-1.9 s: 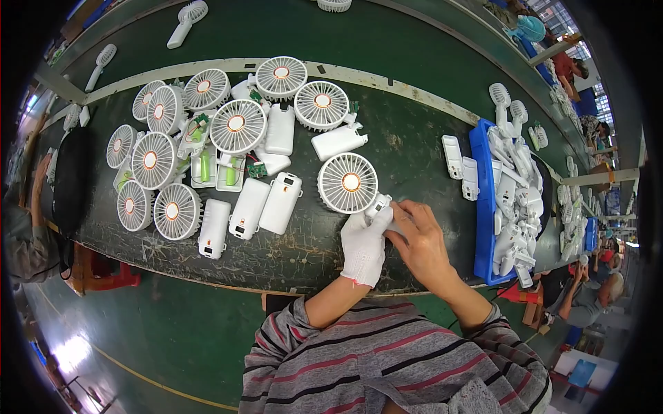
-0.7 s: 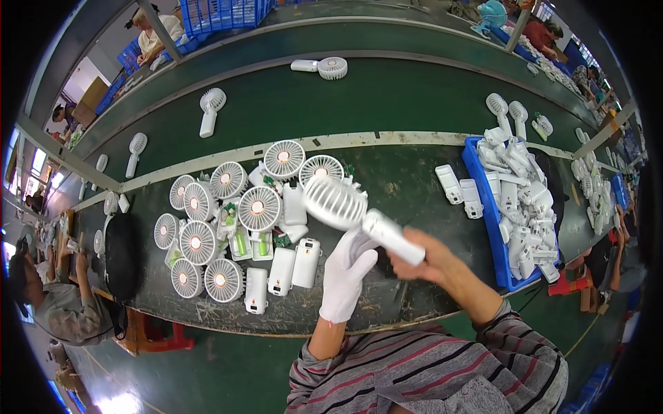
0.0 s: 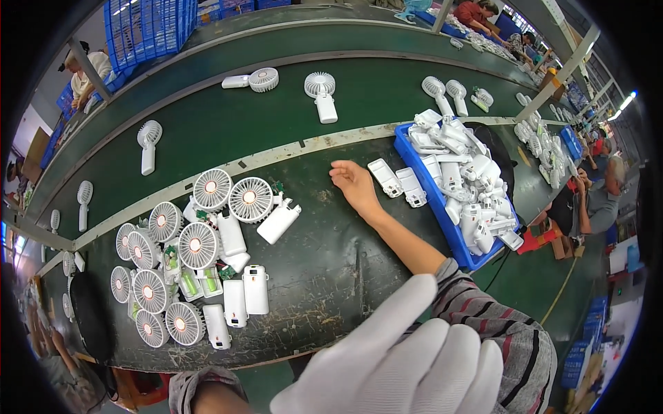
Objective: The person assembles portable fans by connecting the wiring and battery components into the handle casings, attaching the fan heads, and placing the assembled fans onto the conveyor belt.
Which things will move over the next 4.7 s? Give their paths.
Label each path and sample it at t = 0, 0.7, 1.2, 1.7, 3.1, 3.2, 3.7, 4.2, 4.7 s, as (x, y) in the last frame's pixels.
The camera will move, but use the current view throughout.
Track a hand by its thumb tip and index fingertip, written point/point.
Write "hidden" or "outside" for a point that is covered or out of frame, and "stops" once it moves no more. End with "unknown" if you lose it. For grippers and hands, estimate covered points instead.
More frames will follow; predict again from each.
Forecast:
round white fan head: (211, 189) (211, 189) (211, 189) (211, 189) (220, 205) (218, 202) (261, 218) (310, 213) (321, 192)
white handle casing with battery: (231, 235) (231, 235) (231, 235) (231, 235) (231, 235) (227, 250) (288, 285) (325, 287) (301, 290)
left hand: (430, 401)/(457, 364) (529, 309)/(533, 283) (211, 306)/(172, 289) (251, 307)/(205, 311) (241, 304)/(204, 306) (240, 304)/(203, 306) (313, 302)/(266, 256) (305, 284)/(319, 262) (303, 298)/(299, 281)
right hand: (334, 175)/(333, 165) (353, 175)/(350, 166) (343, 181)/(338, 171) (248, 163)/(240, 143) (227, 206)/(212, 176) (222, 200)/(207, 174) (259, 182)/(246, 191) (319, 196)/(310, 191) (336, 175)/(317, 167)

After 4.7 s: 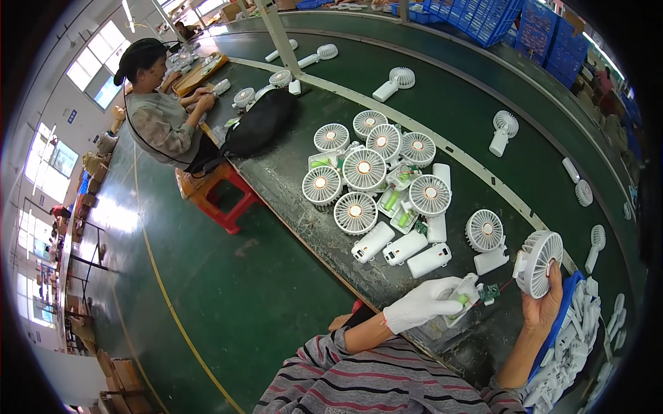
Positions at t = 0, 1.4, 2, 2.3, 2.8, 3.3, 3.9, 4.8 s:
round white fan head: (539, 264) (503, 279) (487, 277) (480, 268) (455, 249) (464, 274) (485, 277) (499, 287)
white handle casing with battery: (461, 300) (449, 317) (445, 332) (439, 328) (424, 322) (440, 325) (457, 329) (465, 330)
left hand: (464, 306)/(470, 294) (464, 316)/(476, 305) (471, 302)/(475, 309) (458, 308)/(455, 309) (444, 291)/(441, 297) (459, 300)/(462, 304) (478, 299)/(481, 308) (486, 306)/(487, 312)
right hand: (554, 265)/(548, 247) (506, 274)/(511, 253) (486, 277)/(487, 251) (485, 271)/(474, 239) (475, 235)/(466, 217) (479, 240)/(492, 221) (482, 319)/(489, 304) (484, 324)/(487, 321)

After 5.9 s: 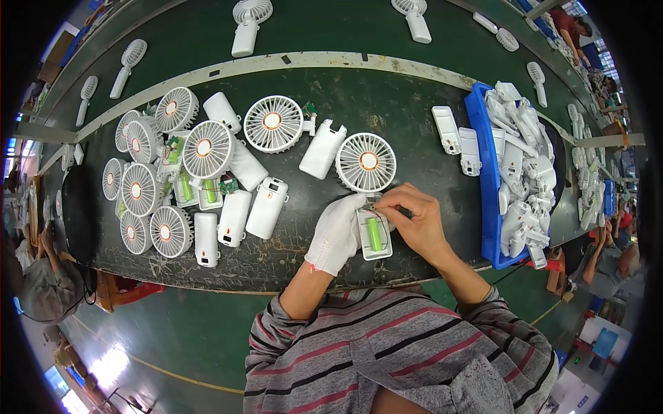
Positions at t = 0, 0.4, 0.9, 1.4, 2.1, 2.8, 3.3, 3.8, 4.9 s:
white handle casing with battery: (374, 233) (374, 232) (376, 232) (375, 234) (376, 234) (377, 229) (378, 229) (377, 231) (381, 215)
white handle cover: (446, 129) (446, 129) (446, 129) (446, 129) (446, 129) (446, 129) (446, 129) (446, 129) (397, 120)
left hand: (357, 193)/(373, 195) (360, 194)/(376, 195) (364, 195)/(376, 195) (372, 208)/(383, 201) (373, 201)/(382, 198) (369, 195)/(377, 191) (368, 194)/(378, 190) (367, 196)/(375, 196) (373, 183)/(383, 195)
right hand: (384, 207)/(381, 203) (388, 206)/(385, 201) (388, 207)/(385, 204) (388, 209)/(387, 206) (379, 209)/(383, 207) (384, 209)/(393, 208) (383, 206)/(385, 199) (383, 210)/(384, 203) (405, 129)/(409, 109)

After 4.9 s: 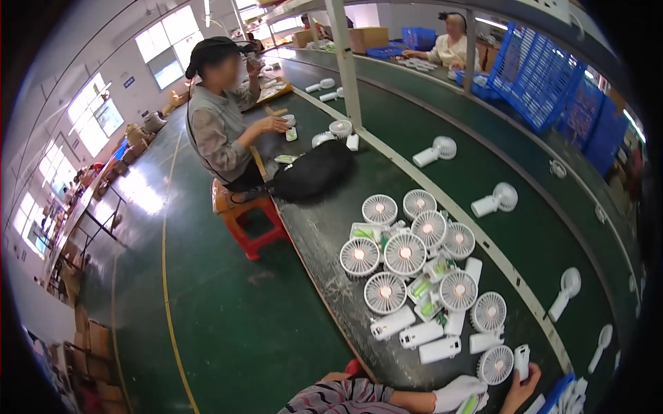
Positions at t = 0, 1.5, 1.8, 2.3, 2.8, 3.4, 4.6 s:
round white fan head: (496, 364) (501, 362) (506, 364) (507, 374) (513, 375) (517, 361) (585, 306)
white handle casing with battery: (469, 405) (477, 406) (490, 407) outside outside (493, 407) (574, 330)
white handle cover: (522, 362) (516, 407) (512, 407) (498, 413) (496, 413) (493, 405) (575, 328)
round white fan head: (488, 312) (488, 312) (488, 312) (488, 312) (488, 312) (488, 312) (476, 321)
left hand: (486, 385)/(482, 396) (488, 390)/(491, 390) (494, 389)/(497, 389) (493, 393)/(497, 398) (493, 408)/(502, 395) (485, 398)/(494, 381) (470, 363)/(477, 356)
right hand: (519, 370)/(532, 361) outside/(517, 402) outside/(513, 408) outside/(497, 413) outside outside/(459, 406) (462, 335)/(486, 304)

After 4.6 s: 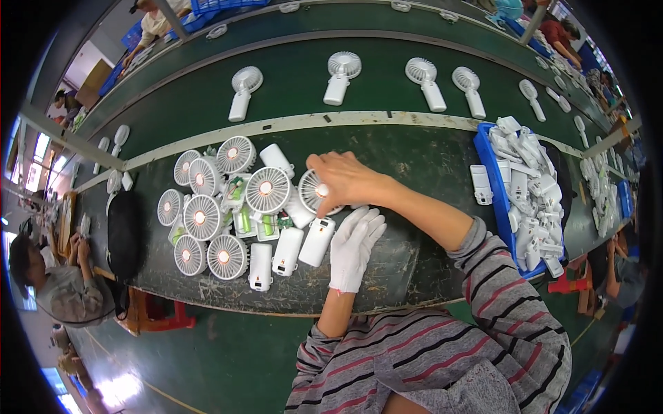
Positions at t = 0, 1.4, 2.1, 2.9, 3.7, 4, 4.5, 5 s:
round white fan head: (319, 191) (410, 120) hidden hidden (382, 200) (370, 243) (365, 205) (371, 209)
white handle casing with battery: hidden (369, 225) hidden hidden (311, 251) (306, 248) (372, 270) (393, 275)
left hand: (363, 222)/(366, 208) (390, 228)/(382, 224) (330, 273)/(323, 261) (333, 269)/(313, 258) (315, 251)/(305, 238) (330, 244)/(317, 231) (382, 267)/(384, 240) (383, 241)/(393, 243)
right hand: (325, 212)/(315, 169) (429, 127)/(406, 113) (317, 178)/(302, 182) (325, 173)/(313, 173) (401, 210)/(369, 170) (385, 253)/(357, 210) (369, 206)/(360, 192) (372, 214)/(366, 193)

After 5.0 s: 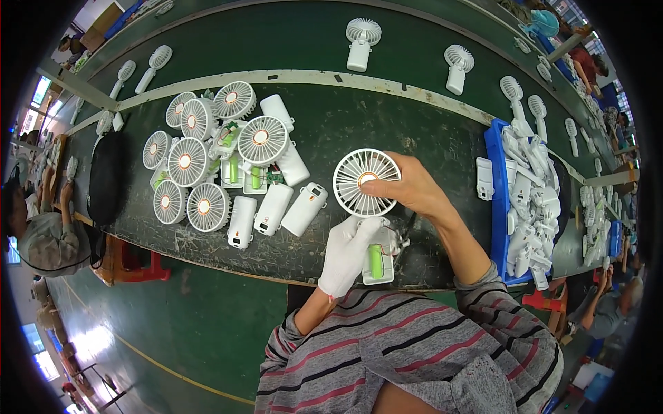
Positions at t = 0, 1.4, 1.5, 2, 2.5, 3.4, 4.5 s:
round white fan head: (367, 183) (366, 180) (366, 180) (369, 181) (371, 186) (372, 189) (355, 175)
white handle casing with battery: (377, 259) (377, 244) (378, 245) (378, 247) (380, 252) (382, 254) (376, 232)
left hand: (373, 220)/(383, 224) (363, 208)/(377, 210) (364, 209)/(378, 210) (366, 212)/(378, 211) (376, 225)/(386, 221) (379, 233)/(386, 223) (366, 202)/(373, 198)
right hand: (367, 188)/(365, 165) (387, 218)/(385, 215) (388, 219)/(385, 215) (389, 225)/(386, 221) (392, 231)/(389, 227) (385, 229)/(389, 226) (382, 218)/(388, 212)

